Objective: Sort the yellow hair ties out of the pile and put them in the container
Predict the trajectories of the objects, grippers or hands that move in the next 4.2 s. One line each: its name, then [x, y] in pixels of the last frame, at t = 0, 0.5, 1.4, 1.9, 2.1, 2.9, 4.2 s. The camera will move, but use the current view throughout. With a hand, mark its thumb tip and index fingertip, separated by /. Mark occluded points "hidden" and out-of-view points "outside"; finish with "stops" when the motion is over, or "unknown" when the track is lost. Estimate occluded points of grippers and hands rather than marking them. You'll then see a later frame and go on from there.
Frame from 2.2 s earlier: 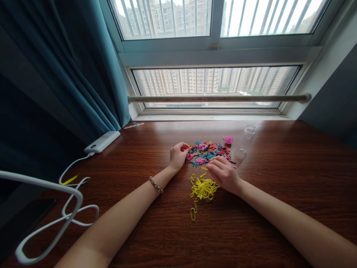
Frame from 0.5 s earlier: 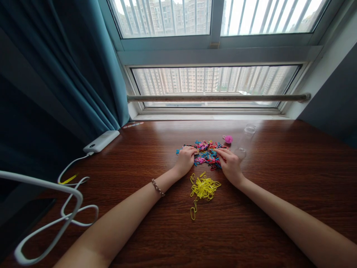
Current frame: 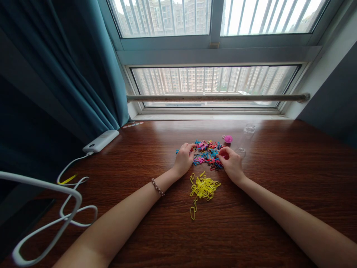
left hand: [194, 151]/[197, 147] [204, 161]/[203, 164] [193, 149]/[194, 150] [197, 158]/[196, 157] [196, 157]/[196, 157] [193, 152]/[193, 150] [188, 143]/[184, 153]
right hand: [218, 154]/[219, 154] [219, 152]/[218, 152] [214, 160]/[208, 159] [215, 160]/[211, 154] [215, 159]/[212, 153] [218, 155]/[214, 152] [221, 150]/[221, 154]

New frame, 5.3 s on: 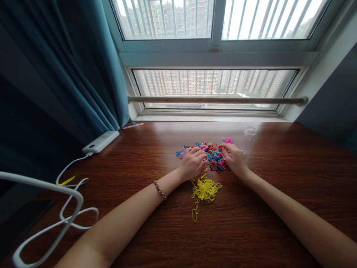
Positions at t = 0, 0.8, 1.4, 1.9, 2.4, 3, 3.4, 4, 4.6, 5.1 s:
pile of multicolored hair ties: [208, 156] [209, 155] [209, 151] [208, 152] [212, 151] [210, 148] [210, 148] [210, 148] [210, 148] [208, 152]
yellow hair tie: [211, 144] [212, 142] [206, 163] hidden hidden hidden hidden hidden hidden hidden
yellow hair tie: hidden hidden [196, 147] [204, 173] hidden hidden hidden hidden hidden hidden
yellow hair tie: hidden hidden hidden hidden [220, 139] [217, 141] [211, 169] [211, 171] hidden hidden
yellow hair tie: hidden hidden hidden hidden hidden [201, 141] [199, 137] [197, 137] [210, 166] hidden
left hand: [208, 162]/[209, 160] [203, 155]/[205, 150] [196, 148]/[197, 147] [209, 161]/[211, 160] [205, 144]/[207, 145] [201, 142]/[201, 142] [200, 139]/[201, 136] [197, 134]/[198, 139] [211, 166]/[210, 168] [204, 145]/[204, 144]
right hand: [223, 149]/[218, 147] [220, 143]/[213, 139] [214, 163]/[208, 165] [214, 147]/[209, 146] [221, 141]/[219, 141] [218, 142]/[218, 141] [216, 170]/[210, 170] [214, 170]/[210, 172] [216, 151]/[209, 151] [217, 151]/[209, 152]

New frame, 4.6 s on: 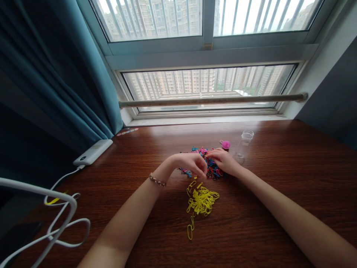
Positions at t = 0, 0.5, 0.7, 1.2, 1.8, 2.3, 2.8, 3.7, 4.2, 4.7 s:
yellow hair tie: hidden [207, 156] [207, 156] [208, 153] [210, 151] [212, 151] [212, 200] hidden hidden hidden
yellow hair tie: hidden hidden hidden hidden hidden hidden hidden [199, 150] [205, 193] hidden
yellow hair tie: hidden hidden hidden hidden hidden hidden hidden [210, 151] [212, 147] [202, 183]
left hand: [206, 180]/[205, 180] [200, 152]/[200, 150] [195, 154]/[197, 152] [188, 148]/[190, 146] [193, 154]/[194, 155] [194, 147]/[193, 147] [194, 147]/[194, 146] [197, 149]/[198, 148] [208, 195]/[209, 196] [195, 148]/[196, 147]
right hand: [212, 158]/[205, 158] [214, 158]/[206, 159] [213, 158]/[207, 160] [212, 159]/[205, 160] [215, 152]/[210, 151] [212, 152]/[213, 150] [211, 198]/[205, 197] [214, 152]/[208, 150] [216, 148]/[213, 148] [207, 181]/[204, 183]

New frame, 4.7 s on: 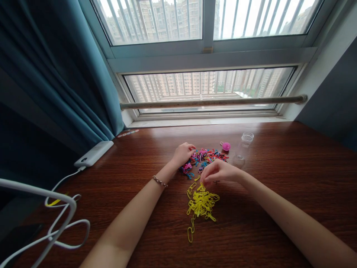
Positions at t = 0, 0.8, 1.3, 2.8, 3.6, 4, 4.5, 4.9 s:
yellow hair tie: hidden [207, 158] [213, 150] [208, 167] hidden hidden hidden hidden
left hand: [195, 150]/[196, 149] [197, 151]/[196, 150] [198, 152]/[198, 148] [207, 157]/[208, 157] [207, 161]/[208, 159] [206, 159]/[206, 160] [200, 151]/[202, 151] [200, 150]/[202, 151]
right hand: [207, 183]/[204, 185] [210, 159]/[206, 162] [215, 154]/[212, 154] [209, 171]/[206, 171] [219, 158]/[213, 154] [217, 156]/[215, 155] [216, 152]/[215, 152] [216, 158]/[215, 159]

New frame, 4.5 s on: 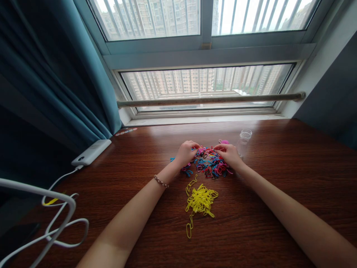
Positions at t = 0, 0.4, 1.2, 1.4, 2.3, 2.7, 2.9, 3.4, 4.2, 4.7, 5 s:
yellow hair tie: [211, 156] [211, 157] [198, 181] [191, 184] hidden hidden hidden hidden hidden hidden hidden
left hand: [198, 149]/[200, 149] [198, 148]/[201, 149] [183, 166]/[182, 166] [177, 169]/[180, 161] [177, 154]/[179, 153] [184, 158]/[185, 158] [179, 158]/[185, 157] [181, 158]/[184, 159] [184, 151]/[186, 151] [188, 157]/[191, 156] [192, 156]/[191, 158]
right hand: [215, 150]/[213, 149] [214, 156]/[213, 157] [203, 181]/[200, 180] [197, 186]/[191, 186] [210, 157]/[208, 160] [214, 154]/[211, 153] [211, 158]/[206, 156] [219, 149]/[214, 147] [218, 145]/[214, 144] [211, 156]/[211, 154] [214, 158]/[211, 155]

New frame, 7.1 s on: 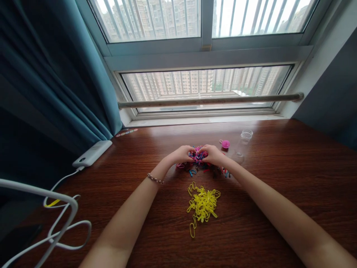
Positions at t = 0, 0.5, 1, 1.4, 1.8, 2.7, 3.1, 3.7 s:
left hand: [194, 161]/[196, 155] [189, 141]/[190, 135] [191, 155]/[201, 151] [189, 157]/[192, 157] [202, 154]/[199, 152] [202, 183]/[204, 182] [182, 168]/[182, 154] [193, 155]/[194, 153]
right hand: [202, 161]/[197, 154] [209, 141]/[205, 136] [213, 157]/[198, 157] [219, 156]/[210, 162] [224, 153]/[216, 159] [212, 155]/[214, 152] [213, 169]/[211, 167] [205, 157]/[202, 154]

